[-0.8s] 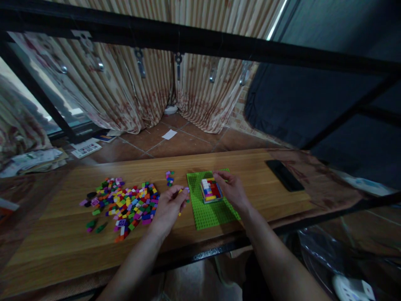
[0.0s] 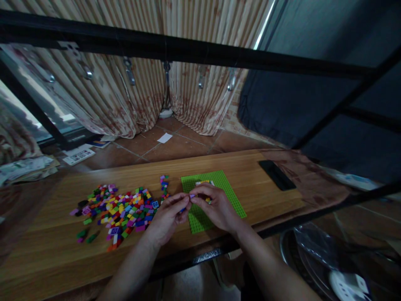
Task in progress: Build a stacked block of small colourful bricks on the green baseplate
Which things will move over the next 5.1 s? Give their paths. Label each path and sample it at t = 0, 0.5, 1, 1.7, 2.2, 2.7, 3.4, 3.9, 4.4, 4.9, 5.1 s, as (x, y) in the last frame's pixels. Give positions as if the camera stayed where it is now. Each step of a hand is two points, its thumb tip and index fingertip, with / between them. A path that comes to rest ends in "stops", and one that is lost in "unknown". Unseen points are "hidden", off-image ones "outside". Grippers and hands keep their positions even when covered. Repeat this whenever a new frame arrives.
small lilac brick: (192, 196) (212, 181) (208, 183) (207, 183) (207, 182) hidden hidden hidden hidden hidden hidden
small dark blue brick: hidden hidden hidden hidden hidden (180, 205) (181, 198) (184, 199) (186, 205) (218, 177) (212, 184)
left hand: (192, 199)/(191, 201) (187, 197)/(187, 196) (187, 196)/(187, 197) (187, 197)/(188, 198) (187, 198)/(188, 199) (185, 195)/(187, 197) (182, 198)/(182, 187) (186, 197)/(186, 189) (189, 204)/(187, 209) (186, 199)/(185, 200) (185, 198)/(184, 197)
right hand: (192, 199)/(188, 198) (214, 182)/(210, 180) (212, 185)/(206, 186) (211, 183)/(207, 186) (208, 179)/(205, 182) (205, 181)/(203, 183) (201, 188)/(200, 182) (183, 204)/(182, 198) (188, 209)/(185, 206) (219, 178)/(219, 178) (212, 184)/(213, 181)

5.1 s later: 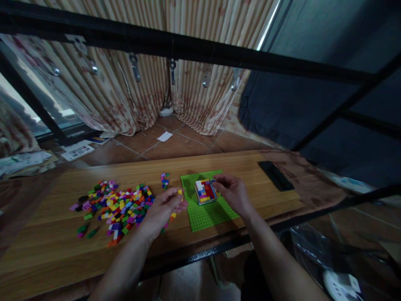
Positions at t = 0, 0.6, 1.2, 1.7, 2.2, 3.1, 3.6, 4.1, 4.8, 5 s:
small dark blue brick: (213, 182) (208, 185) (207, 184) (210, 185) (207, 184) (205, 185) (207, 184) hidden hidden hidden
right hand: (213, 182)/(213, 180) (210, 186)/(206, 185) (211, 185)/(206, 185) (213, 186)/(210, 186) (211, 186)/(210, 186) (208, 185)/(204, 187) (212, 181)/(210, 182) (205, 182)/(204, 177) (206, 181)/(205, 178) (221, 169)/(217, 172)

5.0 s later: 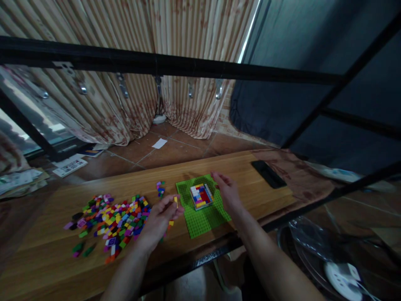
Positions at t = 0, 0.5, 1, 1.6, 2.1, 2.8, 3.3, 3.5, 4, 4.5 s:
yellow brick: (175, 200) (148, 192) (144, 193) (146, 193) hidden hidden hidden hidden hidden hidden
small red brick: hidden hidden hidden hidden (175, 202) (199, 188) (205, 188) (203, 188) (204, 187) (205, 186)
left hand: (180, 203)/(180, 199) (153, 195)/(154, 189) (149, 198)/(152, 195) (151, 197)/(154, 194) (173, 198)/(172, 208) (178, 202)/(181, 204) stops
right hand: (214, 173)/(211, 177) (175, 219)/(170, 224) (181, 212)/(176, 217) (172, 218)/(169, 222) (179, 205)/(176, 206) (202, 188)/(199, 189) (208, 189)/(204, 189) (207, 188)/(203, 189) (208, 188)/(204, 185) (206, 186)/(205, 183)

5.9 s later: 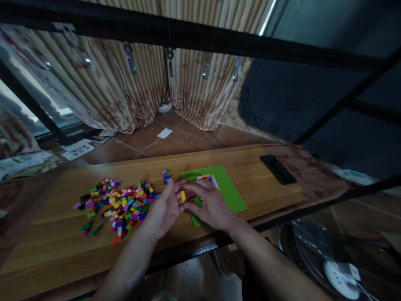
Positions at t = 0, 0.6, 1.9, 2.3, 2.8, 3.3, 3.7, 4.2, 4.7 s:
yellow brick: (183, 196) (194, 203) (208, 178) (208, 178) (206, 177) (206, 177) (207, 181) stops
left hand: (174, 178)/(191, 181) (194, 202)/(194, 195) (198, 200)/(205, 183) (198, 199)/(204, 183) (198, 197)/(202, 182) (196, 197)/(202, 182) (197, 200)/(203, 183) (183, 189)/(181, 174) (162, 181)/(159, 170)
right hand: (184, 205)/(182, 191) (197, 203)/(196, 205) (213, 180)/(213, 179) (210, 179)/(211, 176) (207, 177)/(209, 174) (207, 177)/(209, 175) (211, 174)/(211, 175) (208, 179)/(207, 167) (207, 183)/(203, 172)

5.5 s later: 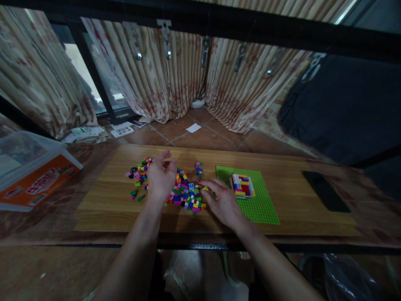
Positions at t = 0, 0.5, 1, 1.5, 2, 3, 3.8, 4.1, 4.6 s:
small light blue brick: hidden (193, 179) (221, 171) (217, 178) (219, 180) (251, 169) (252, 175) stops
small purple brick: hidden hidden (216, 172) (214, 177) (216, 180) hidden (210, 185) stops
left hand: (175, 160)/(171, 153) (177, 162)/(175, 155) (215, 177)/(214, 168) (217, 179)/(216, 176) (220, 180)/(217, 177) (212, 178)/(208, 175) (211, 186)/(213, 187) stops
right hand: (203, 191)/(198, 185) (193, 181)/(189, 176) (220, 176)/(222, 168) (215, 182)/(216, 175) (218, 184)/(218, 176) (252, 171)/(251, 165) (254, 177)/(254, 176) (254, 178)/(253, 175) (251, 174)/(250, 174)

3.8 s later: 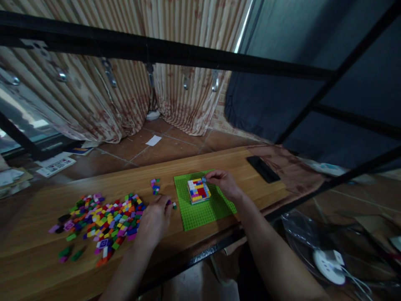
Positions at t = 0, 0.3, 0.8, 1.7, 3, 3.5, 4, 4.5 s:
small square yellow brick: hidden hidden hidden hidden hidden (152, 207) (185, 189) (208, 182)
left hand: (170, 203)/(174, 203) (170, 204)/(174, 202) (170, 204)/(172, 203) (172, 205)/(177, 205) (128, 215)/(135, 214) (152, 208)/(155, 201) (168, 203)/(169, 199) (172, 202)/(170, 199)
right hand: (206, 180)/(207, 178) (207, 181)/(206, 178) (203, 178)/(203, 178) (203, 177)/(204, 178) (186, 187)/(186, 186) (157, 216)/(155, 202) (186, 195)/(182, 189) (210, 186)/(205, 181)

